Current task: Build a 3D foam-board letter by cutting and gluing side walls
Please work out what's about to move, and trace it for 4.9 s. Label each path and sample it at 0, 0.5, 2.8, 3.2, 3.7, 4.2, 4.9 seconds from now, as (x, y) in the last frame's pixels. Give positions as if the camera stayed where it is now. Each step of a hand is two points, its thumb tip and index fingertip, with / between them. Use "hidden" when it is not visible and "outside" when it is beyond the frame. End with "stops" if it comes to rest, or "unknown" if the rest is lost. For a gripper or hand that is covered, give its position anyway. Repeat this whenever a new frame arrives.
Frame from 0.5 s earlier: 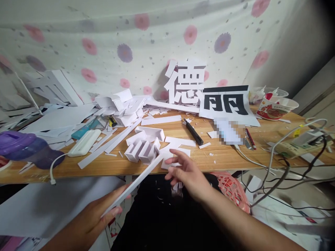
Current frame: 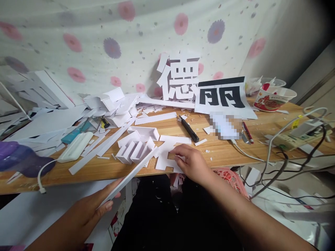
long white foam-board strip: (126, 181) (131, 183) (130, 176) (129, 175) stops
black utility knife: (188, 129) (188, 129) (188, 130) (189, 124) (196, 146) (203, 181) (206, 162)
left hand: (111, 200)/(121, 179) (118, 200)/(128, 179) (113, 191)/(123, 177) (112, 190)/(123, 176) (111, 188)/(120, 175) (111, 187)/(121, 174) (112, 187)/(122, 179)
right hand: (177, 157)/(170, 156) (175, 160)/(168, 157) (191, 130)/(183, 130) (195, 125)/(183, 124) (187, 147)/(185, 140) (191, 181)/(191, 170) (182, 162)/(192, 158)

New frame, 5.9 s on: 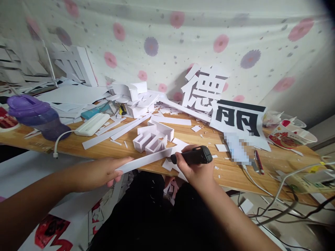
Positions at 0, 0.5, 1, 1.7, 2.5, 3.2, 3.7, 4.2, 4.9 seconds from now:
long white foam-board strip: (137, 163) (137, 163) (119, 171) (134, 198) (145, 201) (150, 214) (154, 208) (166, 208) (141, 203)
black utility knife: (192, 157) (192, 158) (208, 131) (214, 146) (208, 143) (194, 176) (195, 175) (205, 185) (216, 167)
right hand: (178, 153)/(183, 155) (177, 152)/(181, 155) (206, 136)/(203, 126) (187, 154)/(184, 166) (207, 147)/(207, 144) (195, 183)/(193, 178) (199, 182)/(199, 178) (210, 192)/(209, 188) (217, 172)/(215, 163)

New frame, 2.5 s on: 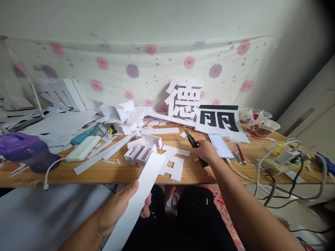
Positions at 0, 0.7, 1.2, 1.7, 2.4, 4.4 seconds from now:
long white foam-board strip: (135, 206) (137, 214) (140, 212) (148, 209) (127, 206) (118, 115)
black utility knife: (195, 146) (182, 177) (183, 177) (193, 184) (205, 167) hidden
left hand: (140, 178)/(152, 201) (149, 181)/(155, 205) (149, 186)/(157, 205) (152, 193)/(159, 216) (132, 177)/(145, 208) unknown
right hand: (194, 150)/(194, 148) (182, 183)/(181, 180) (186, 182)/(186, 178) (197, 189)/(195, 186) (204, 171)/(202, 164) (182, 113)/(182, 120)

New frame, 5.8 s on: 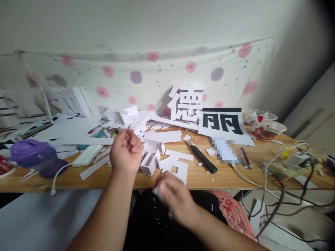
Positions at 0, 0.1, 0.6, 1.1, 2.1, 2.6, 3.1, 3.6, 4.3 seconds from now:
black utility knife: (203, 158) (203, 158) (200, 150) (202, 154) (198, 183) (202, 175) (206, 160) (194, 181) (198, 176)
small white foam-board piece: (158, 192) (178, 170) (185, 172) (175, 164) (187, 180) (189, 183) (182, 176) (184, 178) (186, 185)
left hand: (130, 132)/(135, 137) (157, 148)/(158, 156) (184, 173)/(180, 170) (178, 168)/(172, 167) (189, 185)/(184, 172) (190, 185)/(187, 172) (184, 178)/(176, 164) (185, 181)/(181, 169) (188, 185)/(186, 177)
right hand: (160, 186)/(160, 195) (175, 165)/(172, 176) (195, 152)/(194, 147) (203, 162)/(199, 151) (197, 178)/(199, 183) (199, 170)/(202, 175) (199, 160)/(207, 166) (194, 182)/(195, 183) (196, 172)/(200, 178)

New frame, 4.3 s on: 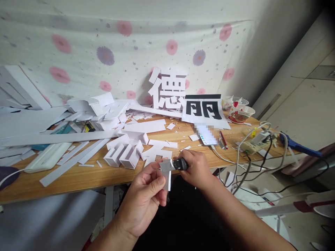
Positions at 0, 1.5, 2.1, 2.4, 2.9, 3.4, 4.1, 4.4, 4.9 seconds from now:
black utility knife: (180, 165) (181, 168) (180, 173) (180, 171) (179, 175) (180, 135) (189, 142) stops
small white foam-board piece: (166, 176) (163, 175) (166, 178) (167, 180) (167, 181) (159, 171) (152, 173) (158, 151) (146, 152)
left hand: (168, 176)/(166, 168) (168, 185)/(162, 161) (171, 194)/(164, 163) (171, 198)/(165, 165) (172, 199)/(167, 166) (160, 180)/(158, 159) (152, 182)/(151, 178) (134, 177)/(135, 167) (132, 163)/(136, 152)
right hand: (177, 160)/(181, 166) (180, 172)/(175, 169) (184, 175)/(183, 175) (184, 173)/(184, 173) (182, 173)/(182, 172) (185, 141)/(181, 132) (150, 173)/(153, 165) (156, 154)/(160, 153) (148, 151)/(149, 150)

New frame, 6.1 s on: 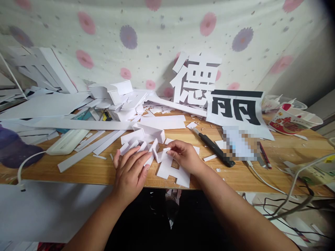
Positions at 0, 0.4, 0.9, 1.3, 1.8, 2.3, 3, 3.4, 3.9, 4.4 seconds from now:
black utility knife: (215, 148) (215, 148) (215, 148) (215, 148) (215, 148) (215, 148) (207, 136) (177, 162) (172, 162) (171, 162)
small white foam-board piece: (166, 154) (163, 156) (162, 156) (162, 157) (162, 157) (163, 181) (148, 175) (138, 171) (154, 206) (154, 204)
partly walled white foam-board letter: (158, 151) (158, 151) (158, 151) (158, 151) (158, 151) (158, 151) (156, 154) (153, 164) stops
left hand: (146, 165)/(151, 155) (147, 164)/(151, 154) (147, 164)/(152, 154) (148, 164)/(152, 154) (153, 163)/(160, 154) (159, 180)/(162, 177) (145, 171)/(147, 174) (136, 168)/(137, 171) (152, 206)/(157, 208) (154, 203)/(157, 204)
right hand: (168, 153)/(167, 152) (167, 154)/(164, 155) (165, 155)/(162, 157) (165, 155)/(162, 157) (165, 155)/(161, 157) (168, 177)/(164, 177) (209, 141)/(204, 136) (184, 161)/(176, 156) (179, 162)/(169, 155) (177, 162)/(168, 156)

